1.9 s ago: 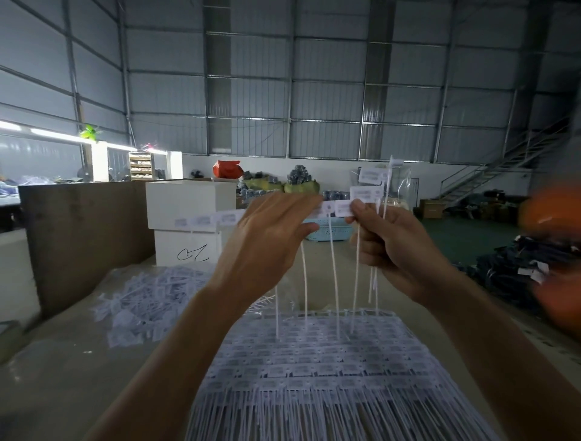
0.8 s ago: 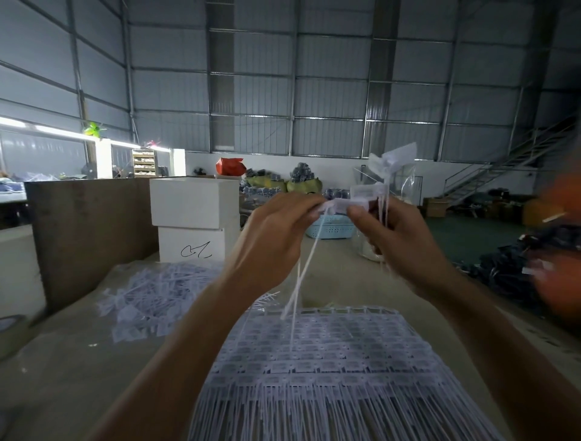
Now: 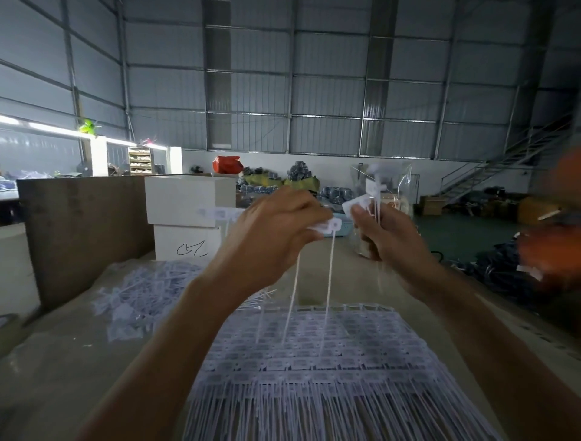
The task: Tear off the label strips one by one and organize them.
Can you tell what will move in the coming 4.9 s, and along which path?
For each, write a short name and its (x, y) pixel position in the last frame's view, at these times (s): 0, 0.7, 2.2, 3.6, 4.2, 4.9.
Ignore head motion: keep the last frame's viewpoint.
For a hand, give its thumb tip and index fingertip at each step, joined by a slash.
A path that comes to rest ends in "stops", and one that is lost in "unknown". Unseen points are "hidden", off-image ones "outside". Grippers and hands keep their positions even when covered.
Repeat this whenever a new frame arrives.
white label strip with tails: (271, 219) (273, 206) (269, 218) (285, 201) (288, 210) (291, 213)
large bunch of white label ties: (372, 198) (380, 183) (365, 194) (374, 183) (368, 185) (403, 174)
left hand: (319, 231)/(328, 213) (326, 222)/(322, 189) (301, 221)/(314, 215) (304, 208)/(305, 192) (298, 213)/(310, 201) (320, 202)/(330, 199)
right hand: (354, 205)/(350, 225) (357, 195)/(352, 221) (353, 200)/(347, 205) (351, 198)/(337, 223) (340, 208)/(359, 234) (382, 184)/(375, 201)

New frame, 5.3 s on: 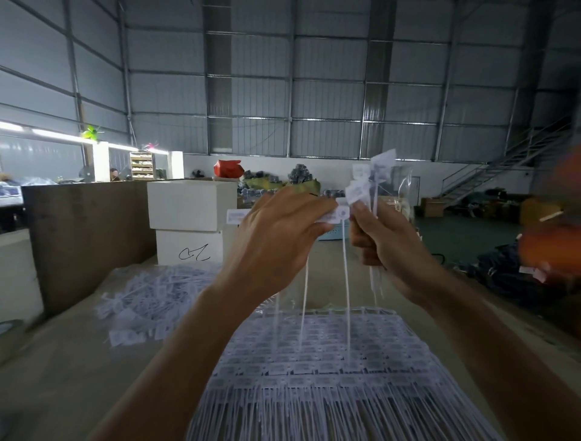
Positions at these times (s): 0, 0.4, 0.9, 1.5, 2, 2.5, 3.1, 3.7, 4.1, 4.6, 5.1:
white label strip with tails: (289, 216) (296, 214) (304, 208) (306, 217) (293, 217) (314, 226) (317, 220) (326, 231) (320, 234) (317, 219) (321, 217)
large bunch of white label ties: (372, 186) (375, 186) (384, 181) (380, 196) (388, 182) (381, 187) (398, 186) (435, 186) (396, 194) (393, 192) (377, 194)
left hand: (326, 220)/(329, 203) (332, 224)/(331, 200) (310, 211)/(314, 198) (312, 210)/(317, 223) (320, 216)/(319, 202) (335, 231)/(334, 206) (326, 222)/(330, 206) (334, 237)/(341, 201) (330, 241)/(329, 210) (319, 228)/(319, 203) (316, 214)/(322, 206)
right hand: (354, 202)/(353, 225) (350, 207)/(346, 227) (353, 205)/(343, 222) (349, 217)/(348, 225) (359, 197)/(355, 222) (351, 198)/(339, 227) (361, 196)/(350, 215) (394, 182)/(376, 193) (351, 206)/(357, 238) (353, 199)/(351, 228) (346, 205)/(341, 221)

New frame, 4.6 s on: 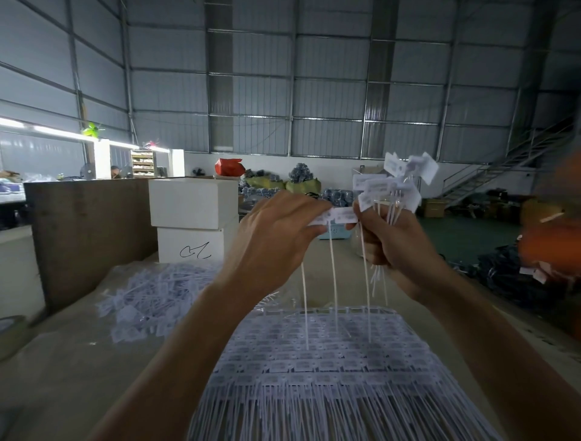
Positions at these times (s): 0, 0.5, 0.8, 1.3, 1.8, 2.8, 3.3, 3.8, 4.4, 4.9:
white label strip with tails: (320, 217) (324, 215) (320, 218) (317, 230) (316, 242) (315, 221) (330, 209) (327, 212) (307, 206) (313, 200)
large bunch of white label ties: (396, 191) (380, 192) (368, 208) (367, 204) (399, 194) (395, 202) (406, 194) (404, 200) (393, 204) (393, 205)
left hand: (322, 226)/(322, 201) (319, 212)/(325, 205) (312, 214)/(317, 231) (324, 234)/(331, 221) (332, 243)/(340, 230) (329, 229)/(330, 207) (313, 222)/(318, 200) (310, 206)/(318, 216) (307, 202)/(311, 203) (319, 198)/(319, 222)
right hand: (356, 197)/(354, 226) (349, 203)/(344, 219) (354, 221)/(344, 214) (359, 216)/(350, 232) (362, 217)/(360, 218) (343, 212)/(341, 230) (356, 205)/(354, 228) (351, 205)/(348, 227) (347, 209)/(344, 224) (342, 211)/(337, 235)

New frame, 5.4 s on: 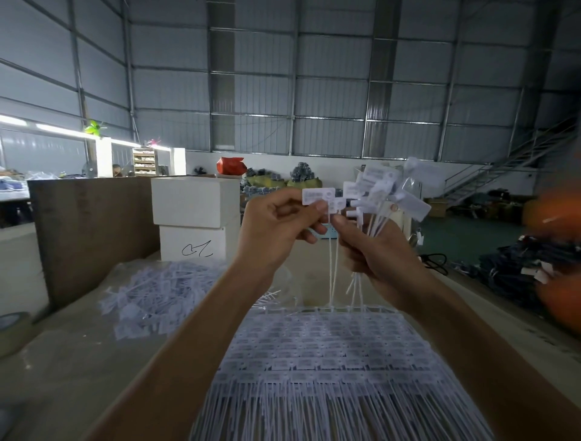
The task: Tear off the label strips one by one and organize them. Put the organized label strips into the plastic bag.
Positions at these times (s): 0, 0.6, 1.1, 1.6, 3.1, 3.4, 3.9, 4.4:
large bunch of white label ties: (381, 198) (350, 229) (301, 258) (190, 322) hidden hidden hidden hidden
clear plastic bag of labels: (169, 298) (169, 298) (169, 298) (159, 295) (143, 288) (145, 304) (186, 292) (186, 292)
white label strip with tails: hidden (312, 309) (312, 309) (312, 309) (312, 309) (312, 309) (310, 306) (309, 270)
left hand: (320, 207)/(322, 203) (257, 295)/(262, 237) (233, 323)/(220, 278) (207, 260)/(208, 260) (246, 245)/(248, 234) (293, 278)/(295, 279) (277, 311)/(281, 292) (235, 277)/(250, 265)
right hand: (331, 217)/(329, 227) (329, 239)/(332, 268) (305, 272)/(298, 269) (206, 315)/(195, 309) (234, 307)/(222, 284) (323, 330)/(314, 331) (340, 302)/(338, 298) (349, 257)/(343, 253)

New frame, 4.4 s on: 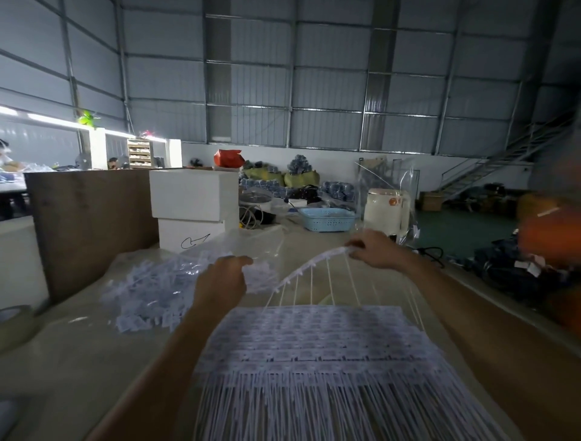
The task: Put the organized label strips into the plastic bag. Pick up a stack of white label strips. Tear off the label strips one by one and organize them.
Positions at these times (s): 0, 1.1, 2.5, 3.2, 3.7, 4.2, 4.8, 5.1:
white label strip with tails: (310, 264) (287, 214) (292, 211) (270, 229) (275, 233) (283, 229) (287, 206) (281, 210)
small bunch of white label ties: hidden hidden hidden (370, 198) (364, 211) (363, 201) (363, 198) (365, 187)
left hand: (236, 270)/(251, 259) (251, 208)/(254, 210) (306, 217)/(322, 204) (320, 216)/(325, 213) (336, 223)/(334, 206) (319, 220)/(320, 198) (308, 218)/(320, 195) (302, 213)/(316, 190)
right hand: (350, 251)/(343, 247) (379, 234)/(366, 215) (341, 204)/(339, 208) (360, 196)/(361, 194) (335, 211)/(327, 215) (350, 196)/(339, 201) (345, 211)/(337, 209) (343, 203)/(340, 203)

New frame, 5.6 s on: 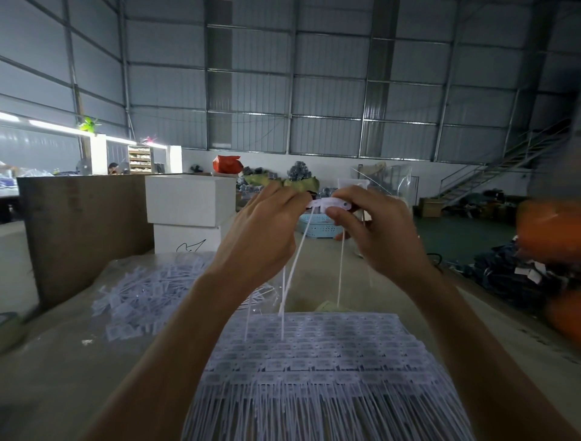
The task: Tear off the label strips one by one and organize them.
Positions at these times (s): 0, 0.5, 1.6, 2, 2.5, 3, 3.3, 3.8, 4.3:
white label strip with tails: (268, 218) (265, 220) (268, 219) (249, 214) (255, 203) (257, 209) (263, 219) (262, 220) (245, 209)
small bunch of white label ties: (354, 187) (352, 183) (389, 184) (350, 187) (358, 185) (359, 187) (357, 192) (356, 194) (349, 195)
left hand: (285, 223)/(306, 198) (290, 222)/(311, 204) (321, 209)/(324, 194) (315, 211)/(321, 189) (291, 208)/(300, 186) (291, 208)/(305, 189) (294, 209)/(307, 196) (302, 204)/(311, 203) (298, 213)/(308, 191)
right hand: (331, 205)/(328, 199) (334, 204)/(332, 163) (380, 188)/(363, 201) (324, 202)/(314, 225) (332, 194)/(315, 213) (333, 200)/(320, 208) (333, 204)/(320, 204) (337, 205)/(324, 208) (343, 200)/(327, 206)

